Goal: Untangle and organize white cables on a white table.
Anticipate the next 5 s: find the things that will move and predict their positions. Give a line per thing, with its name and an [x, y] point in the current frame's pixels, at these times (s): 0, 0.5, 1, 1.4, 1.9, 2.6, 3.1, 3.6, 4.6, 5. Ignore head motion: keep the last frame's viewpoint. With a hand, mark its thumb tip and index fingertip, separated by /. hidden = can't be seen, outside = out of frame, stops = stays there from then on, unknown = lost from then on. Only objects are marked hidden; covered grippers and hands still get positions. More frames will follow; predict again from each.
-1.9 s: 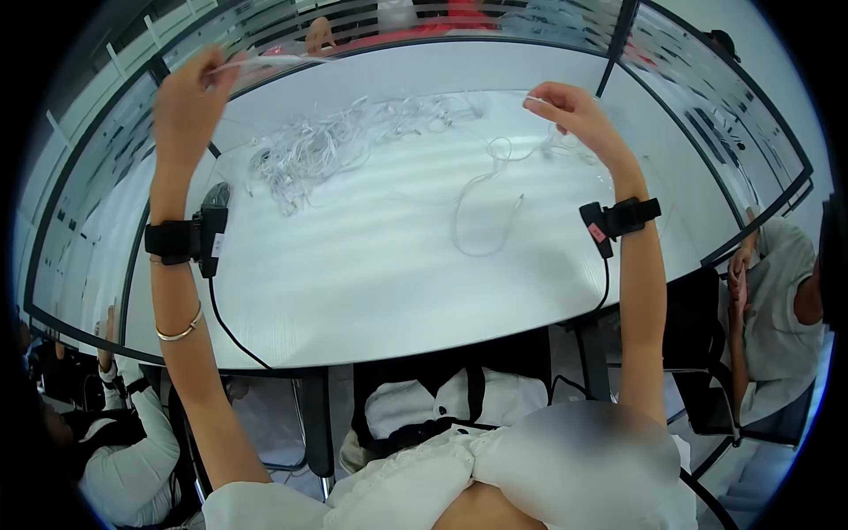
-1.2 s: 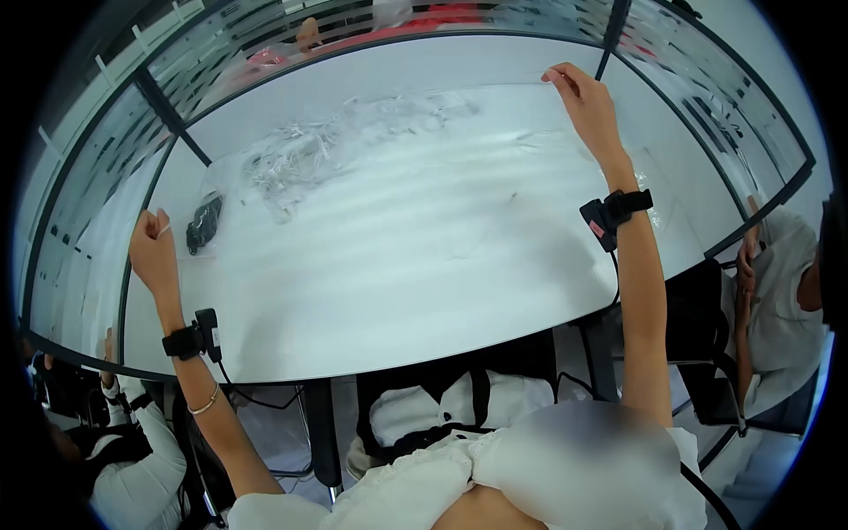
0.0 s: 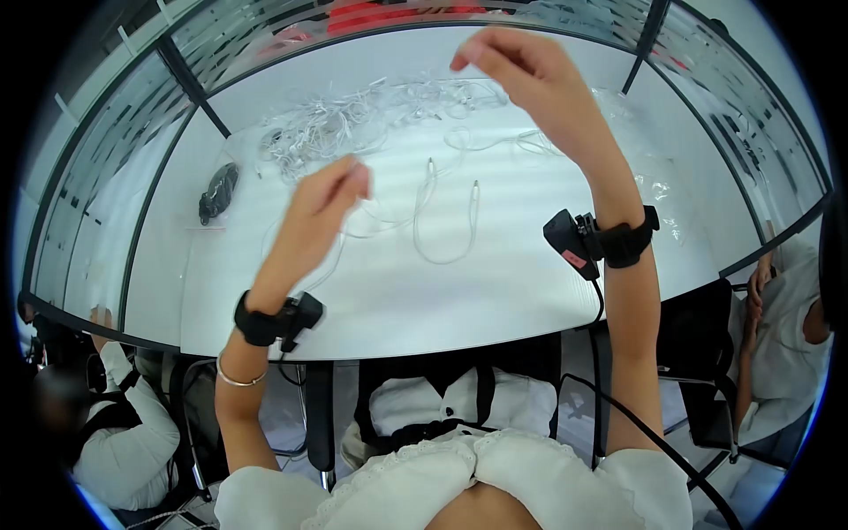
white earphone cable: [378, 220] [335, 207] [322, 171] [308, 184] [364, 201] [338, 229] [331, 237] [324, 237] [331, 228] [340, 234]
left hand: [363, 173]/[360, 191] [360, 224]/[358, 208] [350, 137]/[339, 155] [319, 151]/[285, 169] [381, 209]/[396, 170] [445, 210]/[441, 205] [424, 204]/[429, 194] [450, 180]/[443, 146] [437, 182]/[421, 206] [413, 173]/[398, 204]
right hand: [474, 55]/[468, 72] [430, 164]/[416, 155] [409, 174]/[407, 172] [461, 150]/[475, 179] [434, 192]/[453, 195] [444, 156]/[450, 183] [435, 170]/[430, 185] [443, 148]/[440, 165] [461, 159]/[495, 188] [453, 192]/[452, 207]

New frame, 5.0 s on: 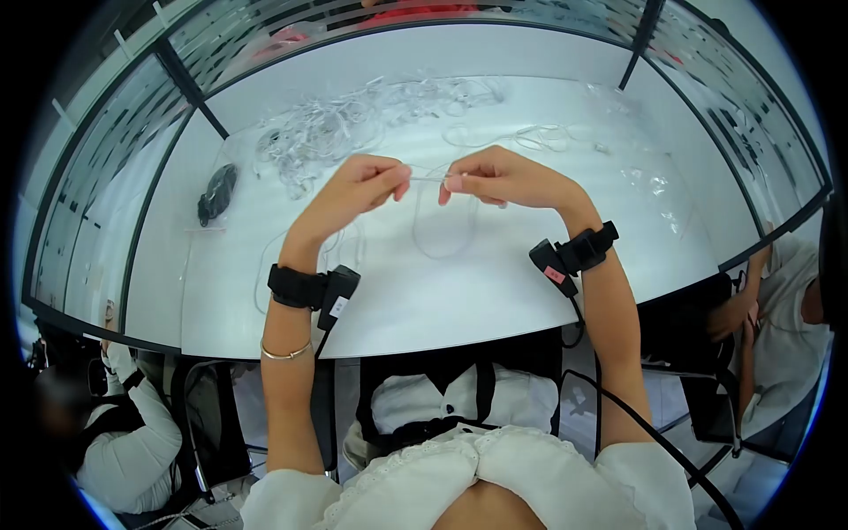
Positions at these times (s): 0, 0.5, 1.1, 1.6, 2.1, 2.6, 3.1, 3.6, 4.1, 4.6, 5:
white earphone cable: [338, 232] [334, 229] [331, 232] [371, 252] [408, 153] [417, 167] [443, 208] [283, 182] [355, 139] [331, 143] [348, 172]
left hand: [410, 169]/[396, 201] [394, 159]/[390, 192] [401, 172]/[383, 199] [447, 175]/[427, 211] [382, 170]/[352, 204] [283, 221]/[262, 258] [288, 309]/[271, 331] [185, 237]/[189, 244] [202, 221]/[202, 228] [260, 199]/[264, 206] [347, 192]/[379, 178]
right hand: [450, 188]/[449, 203] [456, 185]/[434, 193] [472, 175]/[464, 192] [511, 119]/[520, 130] [619, 57]/[613, 75] [654, 82]/[660, 99] [629, 87]/[632, 101] [560, 122]/[581, 147] [574, 97]/[588, 120] [443, 83]/[433, 98] [375, 204]/[385, 199]

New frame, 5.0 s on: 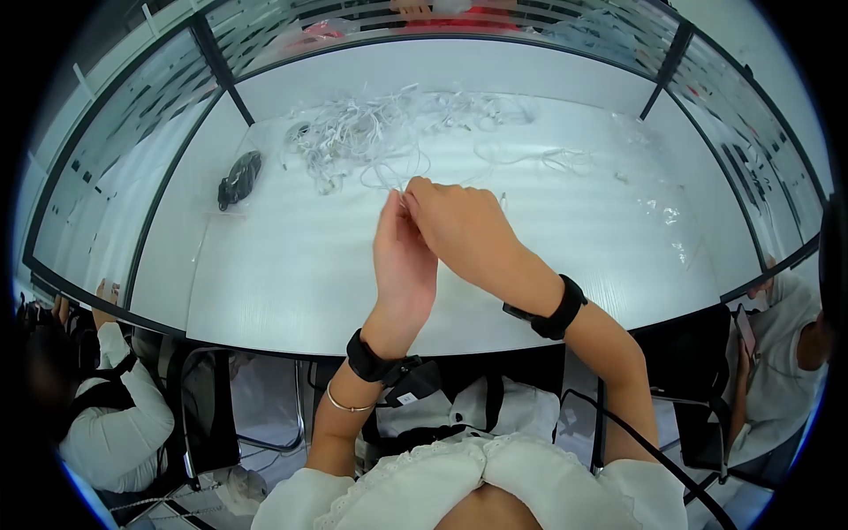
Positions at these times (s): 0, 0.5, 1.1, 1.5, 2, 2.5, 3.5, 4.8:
white earphone cable: [395, 175] [406, 186] [460, 215] [487, 230] [465, 221] [479, 166] [448, 190] [484, 169]
left hand: [392, 194]/[424, 185] [410, 204]/[426, 220] [458, 216]/[451, 253] [444, 269]/[429, 304] [412, 264]/[397, 295] [433, 177]/[406, 200] [426, 192]/[398, 218] [437, 195]/[420, 220]
right hand: [419, 209]/[428, 206] [442, 272]/[435, 225] [452, 178]/[417, 212] [550, 120]/[558, 163] [538, 113]/[548, 151] [568, 95]/[565, 115] [450, 200]/[435, 161] [553, 138]/[559, 169]

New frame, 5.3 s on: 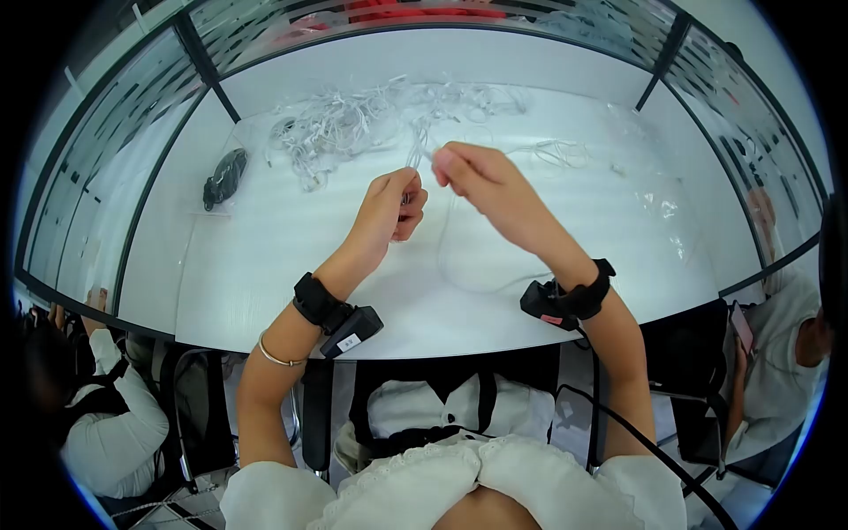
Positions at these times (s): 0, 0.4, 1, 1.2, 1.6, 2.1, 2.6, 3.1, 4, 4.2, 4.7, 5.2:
white earphone cable: [417, 152] [427, 163] [412, 175] [396, 184] [396, 177] [444, 211] [390, 163] [373, 153] [416, 162] [419, 160] [418, 171] [423, 171]
left hand: [412, 171]/[406, 198] [432, 181]/[414, 213] [407, 166]/[408, 203] [390, 162]/[392, 191] [386, 154]/[374, 194] [449, 218]/[466, 223] [399, 164]/[397, 182] [381, 147]/[389, 173] [418, 178]/[425, 179] [423, 180]/[429, 187] [425, 188]/[422, 213] [427, 189]/[418, 192]
right hand: [443, 156]/[449, 185] [436, 173]/[451, 188] [444, 231]/[435, 213] [429, 233]/[423, 214] [430, 163]/[428, 164] [438, 168]/[432, 157] [453, 162]/[434, 164] [402, 202]/[386, 143] [424, 171]/[424, 162] [425, 172]/[425, 163] [428, 182]/[432, 177] [430, 184]/[436, 176]

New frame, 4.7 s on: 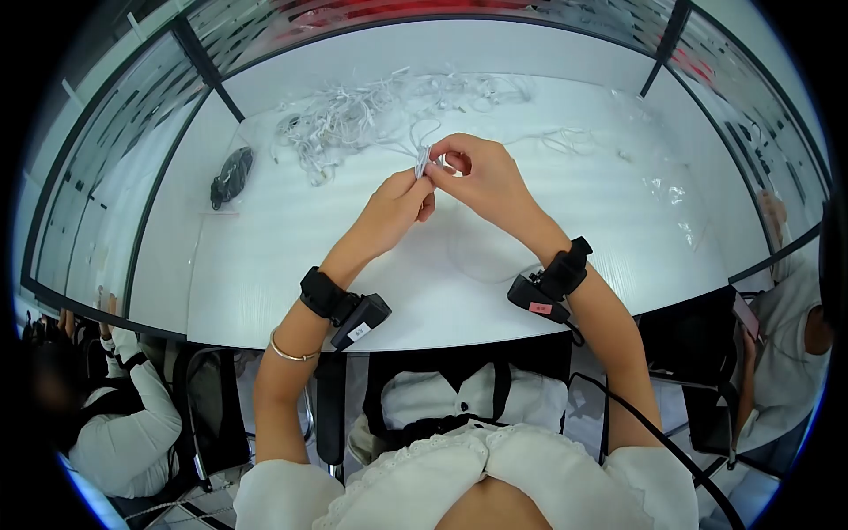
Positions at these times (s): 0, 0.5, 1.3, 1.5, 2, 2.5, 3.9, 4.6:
white earphone cable: [421, 159] [427, 160] [417, 161] [423, 162] [423, 171] [453, 152] [405, 175] [417, 162]
left hand: [429, 176]/[427, 201] [432, 177]/[423, 180] [409, 156]/[410, 169] [409, 157]/[414, 175] [403, 151]/[401, 175] [433, 165]/[427, 204] [395, 147]/[426, 163] [423, 169]/[423, 182]
right hand: [432, 170]/[436, 165] [434, 172]/[440, 164] [426, 177]/[434, 170] [429, 173]/[431, 170] [421, 188]/[425, 184] [468, 121]/[472, 130] [455, 191]/[428, 151] [477, 129]/[474, 113]

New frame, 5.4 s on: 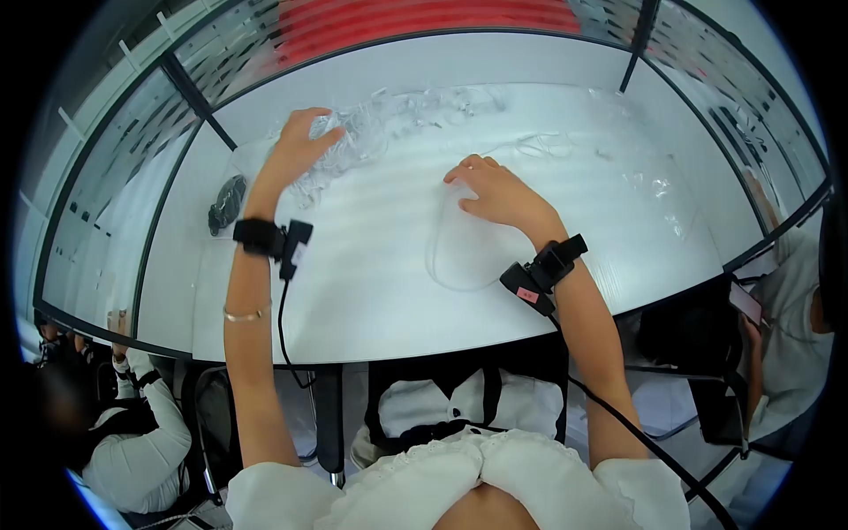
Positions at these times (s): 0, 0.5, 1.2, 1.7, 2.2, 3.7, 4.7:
white charging cable: [450, 196] [456, 223] [371, 178] [377, 183] [397, 184] [295, 259] [319, 273]
left hand: [342, 133]/[327, 114] [417, 209]/[423, 203] [325, 190]/[327, 187] [280, 199]/[278, 198] [267, 209]/[265, 201] [226, 199]/[215, 208] [195, 236]/[189, 235]
right hand: [463, 196]/[456, 183] [378, 300]/[362, 299] [500, 192]/[485, 166] [563, 155]/[564, 151] [599, 131]/[594, 131] [403, 275]/[385, 261] [459, 273]/[462, 264]

